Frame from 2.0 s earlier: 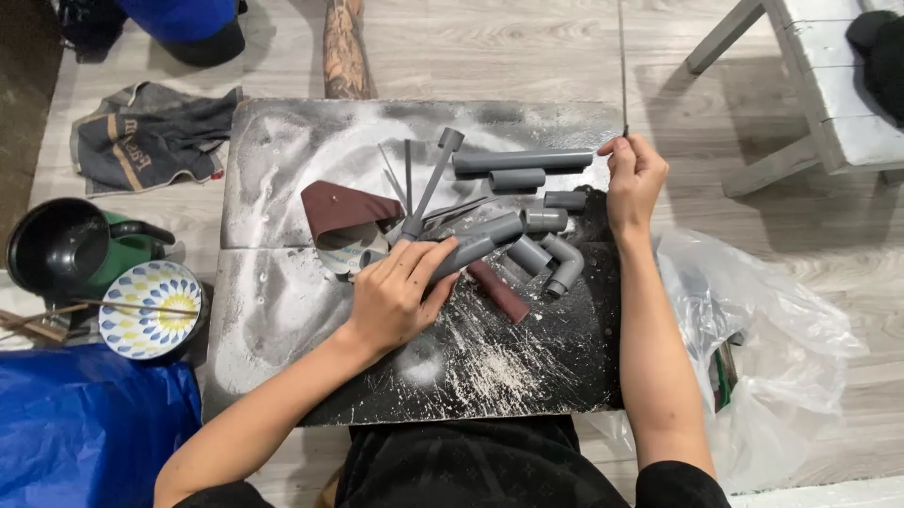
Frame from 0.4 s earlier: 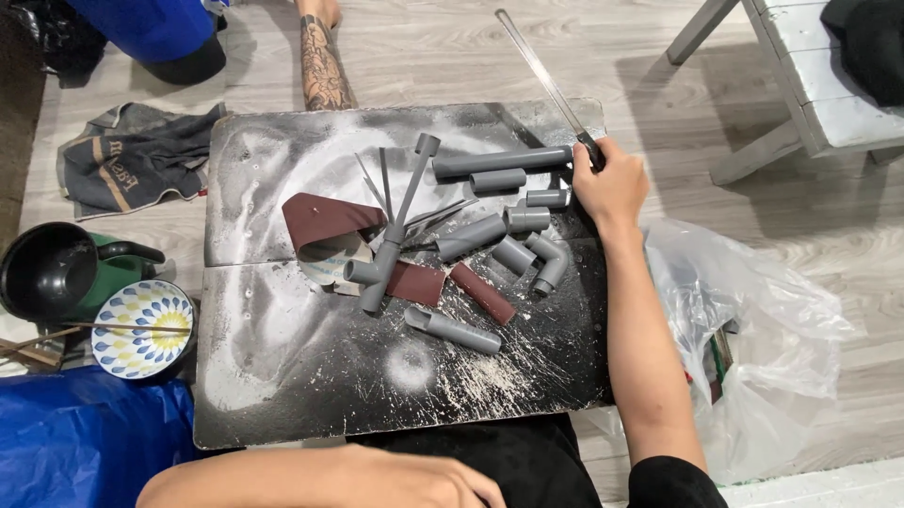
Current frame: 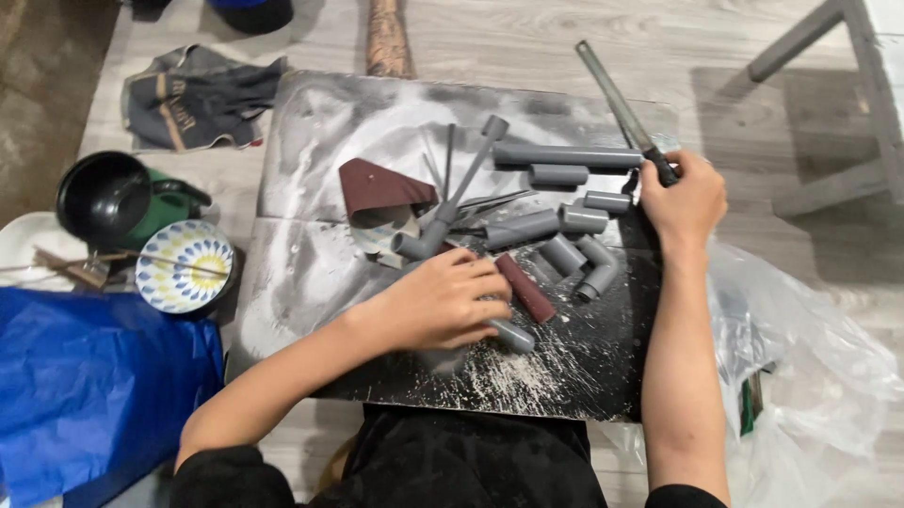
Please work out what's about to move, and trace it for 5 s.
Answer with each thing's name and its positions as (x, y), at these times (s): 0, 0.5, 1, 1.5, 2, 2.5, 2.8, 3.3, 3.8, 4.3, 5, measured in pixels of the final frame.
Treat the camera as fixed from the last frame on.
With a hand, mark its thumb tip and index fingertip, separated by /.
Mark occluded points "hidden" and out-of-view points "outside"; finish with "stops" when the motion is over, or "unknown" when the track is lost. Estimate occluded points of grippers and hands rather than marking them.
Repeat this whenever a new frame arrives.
short gray PVC pipe with angled cut end: (494, 327) (498, 346) (513, 384) (470, 285) (475, 278) (479, 281) (475, 283) stops
maroon sandpaper roll: (524, 286) (524, 286) (524, 286) (524, 286) (524, 286) (531, 297) (551, 279) (557, 251) (557, 242) (561, 231) (562, 226)
left hand: (489, 330)/(496, 313) (485, 346)/(499, 339) (524, 401)/(541, 400) (485, 293)/(483, 263) (491, 290)/(485, 261) (495, 290)/(489, 262) (495, 289)/(493, 261) (496, 285)/(498, 258) (500, 293)/(502, 258) (499, 302)/(495, 267) (496, 292)/(494, 272)
right hand: (649, 168)/(662, 163) (651, 166)/(648, 157) (673, 157)/(668, 144) (665, 156)/(667, 143) (530, 239)/(529, 232) (508, 280)/(518, 261) (524, 270)/(534, 258) (533, 255)/(547, 240) (535, 249)/(546, 236) (542, 226)/(543, 216) (547, 216)/(535, 197)

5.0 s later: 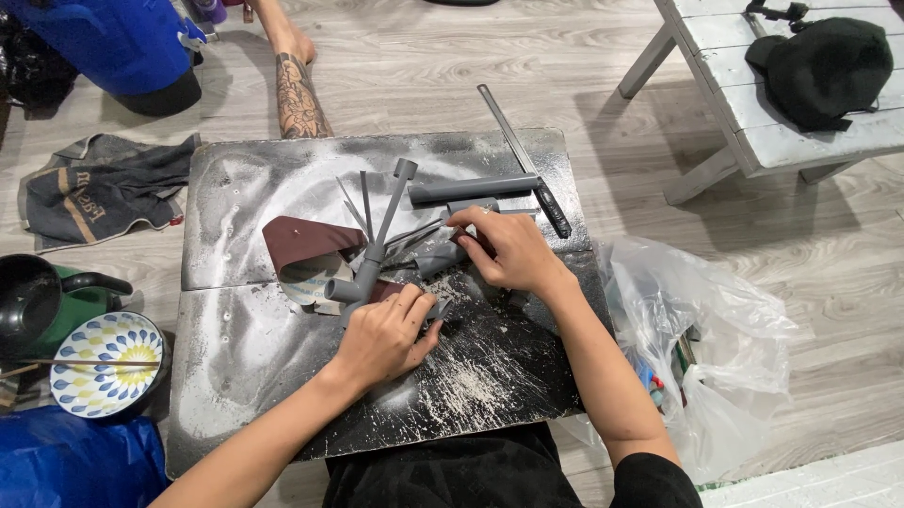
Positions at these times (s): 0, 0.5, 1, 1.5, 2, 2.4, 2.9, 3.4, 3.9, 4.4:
short gray PVC pipe with angled cut end: (414, 316) (414, 312) (411, 312) (402, 303) (399, 305) (398, 308) (401, 311) stops
maroon sandpaper roll: (480, 244) (473, 246) (473, 249) (481, 249) (448, 282) (444, 278) (451, 278) (450, 275) (450, 276) (457, 267)
left hand: (435, 316)/(429, 298) (435, 313)/(431, 293) (431, 311)/(428, 287) (422, 297)/(417, 268) (411, 301)/(415, 272) (415, 301)/(415, 276) (417, 303)/(416, 284) (422, 306)/(422, 293) stops
right hand: (465, 237)/(451, 222) (452, 255)/(444, 225) (454, 262)/(454, 222) (459, 256)/(460, 239) (430, 292)/(425, 270) (426, 287)/(424, 265) (429, 286)/(425, 266) (431, 285)/(425, 260) (429, 284)/(424, 256) (433, 274)/(429, 247)

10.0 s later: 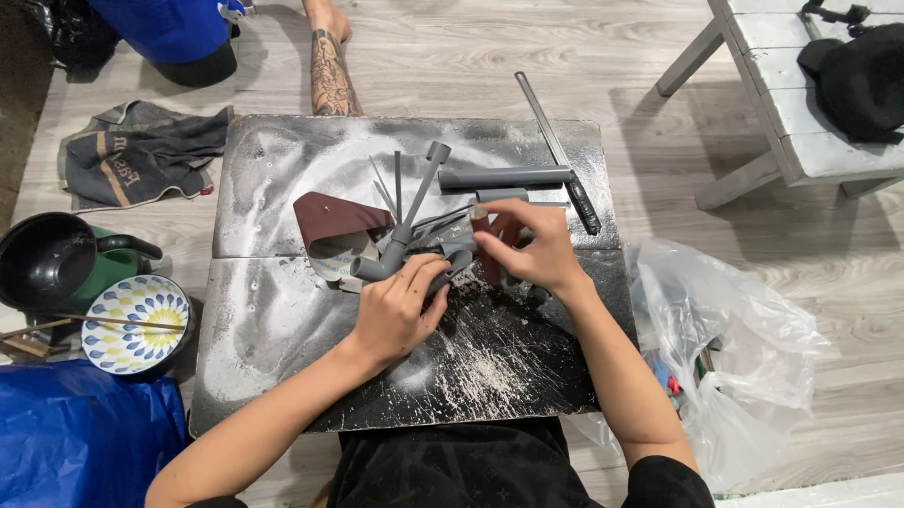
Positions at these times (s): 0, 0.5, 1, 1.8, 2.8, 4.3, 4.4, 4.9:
maroon sandpaper roll: (489, 247) (490, 233) (485, 219) (491, 237) (494, 230) (484, 249) (488, 238) (514, 207)
right hand: (476, 235)/(476, 212) (487, 219)/(496, 194) (489, 210)/(496, 189) (475, 240)/(478, 222) (474, 235)/(477, 217) (461, 255)/(459, 236) (465, 244)/(468, 225) (489, 211)/(493, 189)

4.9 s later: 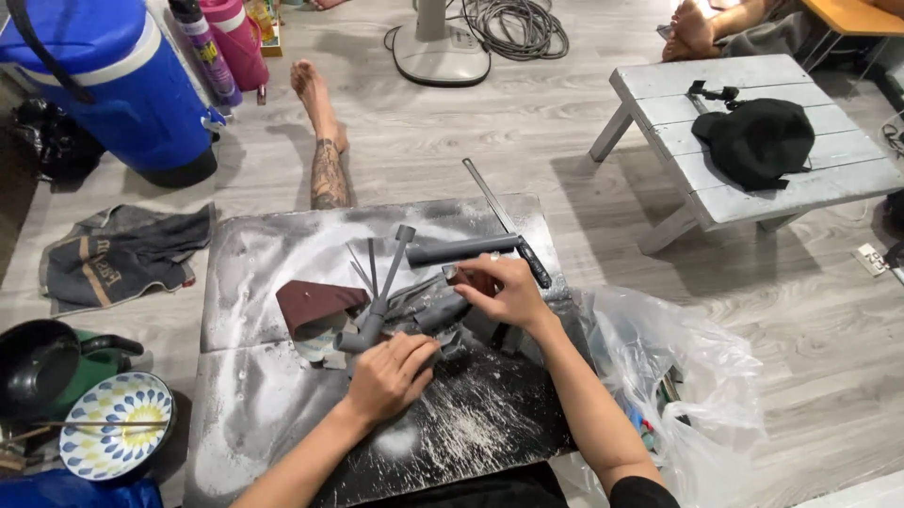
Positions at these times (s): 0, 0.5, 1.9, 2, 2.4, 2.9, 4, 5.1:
short gray PVC pipe with angled cut end: (421, 356) (418, 349) (409, 330) (410, 333) (404, 332) (398, 331) (398, 333) (407, 333)
maroon sandpaper roll: (475, 279) (484, 286) (464, 306) (463, 304) (473, 299) (455, 308) (445, 316) (450, 320)
left hand: (433, 361)/(432, 341) (427, 350)/(434, 334) (418, 332)/(415, 310) (419, 335)/(416, 313) (417, 332)/(421, 309) (409, 329)/(420, 309) (395, 331)/(418, 311) (416, 340)/(429, 323)
right hand: (454, 285)/(455, 266) (464, 288)/(456, 274) (452, 312)/(445, 298) (453, 311)/(446, 296) (466, 306)/(456, 289) (454, 302)/(445, 304) (442, 316)/(439, 313) (438, 323)/(440, 323)

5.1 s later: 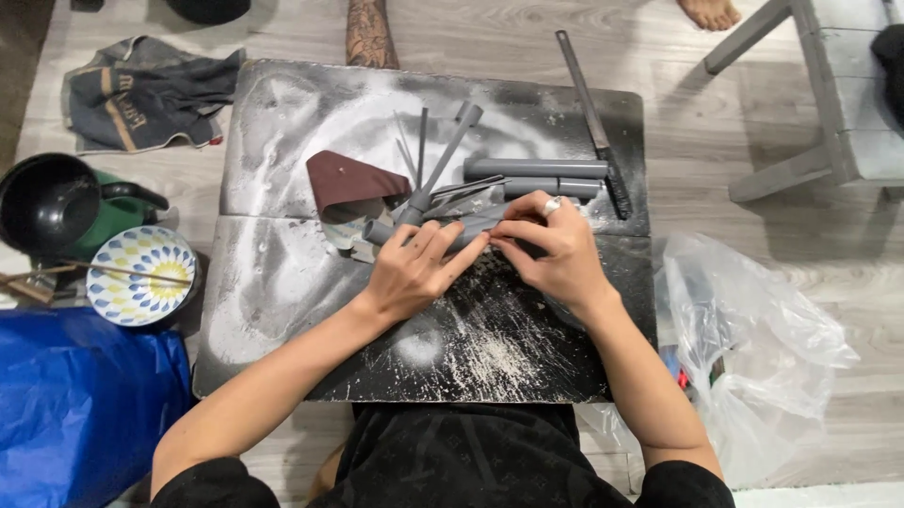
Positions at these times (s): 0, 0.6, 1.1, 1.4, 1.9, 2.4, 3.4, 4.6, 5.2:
short gray PVC pipe with angled cut end: (455, 238) (455, 238) (451, 240) (450, 241) (451, 243) (453, 243) (454, 244) (436, 233) (460, 244)
maroon sandpaper roll: (510, 234) (513, 236) (513, 234) (516, 237) (512, 239) (512, 239) (514, 239) (559, 210) (522, 239)
left hand: (465, 249)/(483, 232) (467, 244)/(484, 231) (451, 236)/(484, 221) (445, 241)/(482, 222) (443, 244)/(482, 226) (447, 243)/(483, 224) (453, 244)/(485, 227) (433, 228)/(465, 204) (455, 246)/(492, 232)
right hand: (495, 234)/(497, 234) (494, 233)/(496, 234) (505, 225)/(524, 221) (537, 208)/(541, 221) (522, 210)/(535, 228) (515, 219)/(523, 223) (525, 209)/(543, 241) (571, 182)/(586, 220) (530, 211)/(548, 238)

